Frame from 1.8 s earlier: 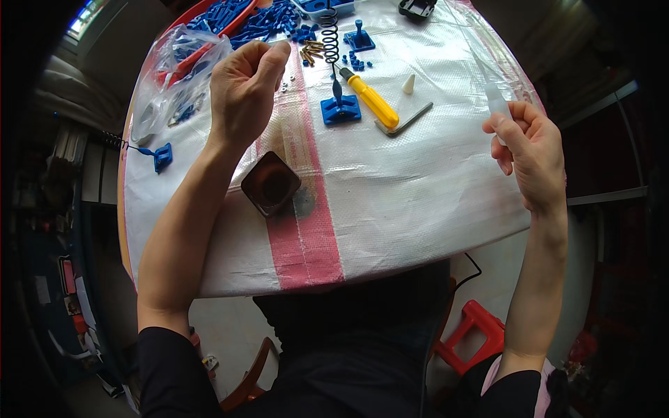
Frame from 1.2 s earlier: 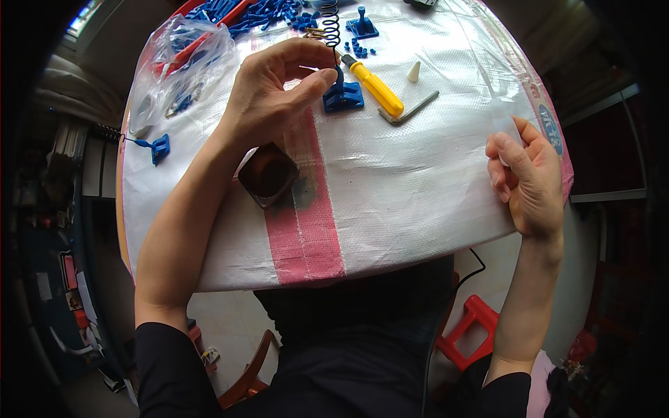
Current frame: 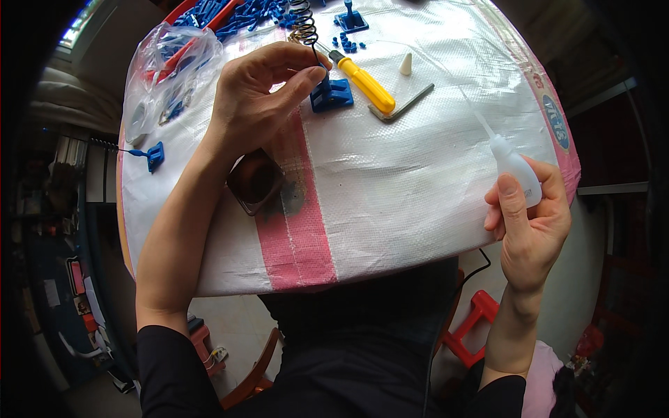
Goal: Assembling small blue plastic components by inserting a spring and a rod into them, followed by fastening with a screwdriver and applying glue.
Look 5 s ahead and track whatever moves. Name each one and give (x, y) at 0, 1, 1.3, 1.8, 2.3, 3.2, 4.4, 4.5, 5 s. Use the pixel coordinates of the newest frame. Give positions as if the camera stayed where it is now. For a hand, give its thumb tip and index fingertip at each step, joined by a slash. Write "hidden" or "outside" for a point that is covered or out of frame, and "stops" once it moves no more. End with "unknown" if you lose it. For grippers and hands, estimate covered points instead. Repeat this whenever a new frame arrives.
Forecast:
white glue bottle with long nozzle: (515, 172) (493, 179) (488, 177) stops
right hand: (507, 178)/(510, 164) (475, 190)/(489, 174) (470, 188)/(485, 171) stops

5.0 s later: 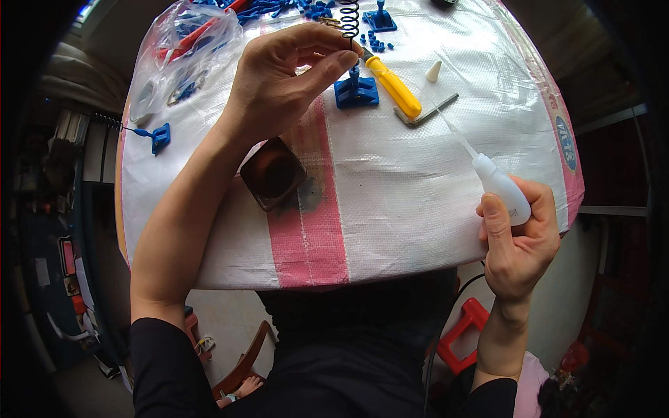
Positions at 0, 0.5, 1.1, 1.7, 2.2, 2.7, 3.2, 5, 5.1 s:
white glue bottle with long nozzle: (502, 190) (501, 191) (503, 191) (503, 190) (558, 164) (537, 116) (528, 114) (480, 82) (480, 86)
right hand: (487, 199)/(501, 186) (487, 199)/(499, 186) (489, 199)/(500, 186) (492, 197)/(501, 185) (578, 166)/(554, 154) (551, 123)/(534, 113) (542, 120)/(525, 115) (485, 81)/(482, 86) (487, 83)/(483, 89)

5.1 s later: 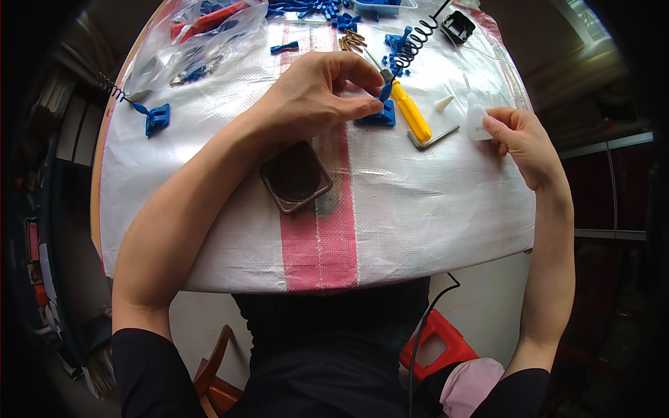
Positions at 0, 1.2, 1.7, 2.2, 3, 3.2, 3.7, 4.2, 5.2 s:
black coiled antenna on blue base: (385, 91) (382, 86) (383, 85) (382, 86) (383, 86) (385, 87) (393, 94) (401, 98) (410, 99)
white glue bottle with long nozzle: (478, 117) (483, 132) (483, 132) (483, 132) (483, 132) (483, 132) hidden hidden hidden
left hand: (379, 105)/(382, 83) (372, 89)/(376, 81) (374, 90)/(377, 81) (373, 90)/(377, 82) (375, 90)/(378, 81) (375, 93)/(379, 85) (364, 92)/(381, 86) (382, 111)/(383, 90) (392, 110)/(389, 99)
right hand: (485, 116)/(479, 119) (388, 99)/(395, 90) (389, 97)/(395, 89) (387, 100)/(391, 90) (388, 98)/(390, 92) (388, 100)/(390, 94) (430, 114)/(425, 84) (413, 126)/(408, 77) (406, 117)/(395, 90)

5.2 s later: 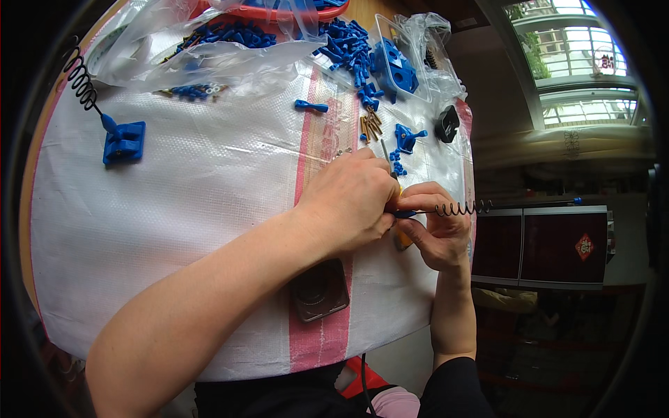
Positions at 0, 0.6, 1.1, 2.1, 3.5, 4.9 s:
black coiled antenna on blue base: (408, 213) (408, 214) (406, 214) (396, 196) (397, 215) (402, 217)
left hand: (388, 217)/(386, 203) (386, 212)/(385, 203) (385, 214)/(385, 204) (368, 199)/(376, 197) (382, 223)/(385, 213) (385, 225)/(387, 215)
right hand: (397, 225)/(401, 205) (397, 223)/(400, 207) (393, 223)/(400, 205) (419, 222)/(432, 225) (411, 229)/(412, 201) (399, 222)/(400, 211)

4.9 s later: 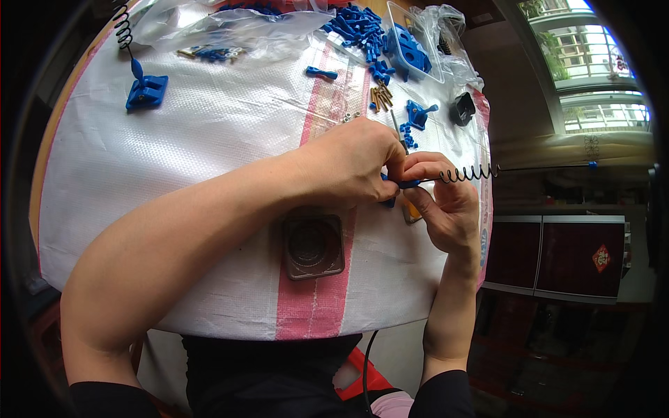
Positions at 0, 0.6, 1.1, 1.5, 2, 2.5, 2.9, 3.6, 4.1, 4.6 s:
black coiled antenna on blue base: (410, 184) (411, 186) (413, 193) (414, 197) (415, 198) (411, 198) (409, 196) (390, 182) (380, 169) (419, 132)
left hand: (392, 191)/(395, 182) (393, 191)/(391, 182) (388, 200)/(388, 188) (385, 173)/(398, 149) (387, 171)/(401, 137) (402, 185)/(400, 143) (374, 173)/(403, 150) (382, 193)/(386, 182) (369, 177)/(374, 171) (417, 156)/(418, 151)
right hand: (407, 191)/(408, 176) (406, 199)/(419, 176) (406, 204)/(412, 182) (413, 205)/(425, 182) (408, 205)/(416, 188) (403, 206)/(411, 189) (403, 204)/(411, 188) (396, 201)/(401, 191) (384, 193)/(392, 187) (417, 191)/(441, 167)

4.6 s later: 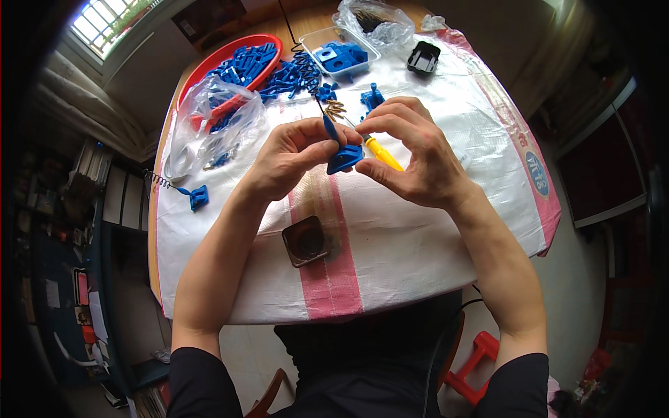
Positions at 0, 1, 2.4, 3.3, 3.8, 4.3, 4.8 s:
black coiled antenna on blue base: (330, 127) (328, 115) (293, 149) (302, 160) (302, 161) (301, 158) (291, 144)
left hand: (336, 145)/(350, 138) (327, 129)/(348, 128) (279, 161)/(306, 172) (291, 171)/(317, 181) (291, 172)/(318, 182) (289, 170)/(318, 179) (278, 157)/(310, 162)
right hand: (363, 166)/(367, 137) (352, 168)/(335, 151) (310, 130)/(293, 135) (308, 145)/(298, 151) (307, 147)/(296, 156) (305, 148)/(294, 155) (313, 137)/(299, 127)

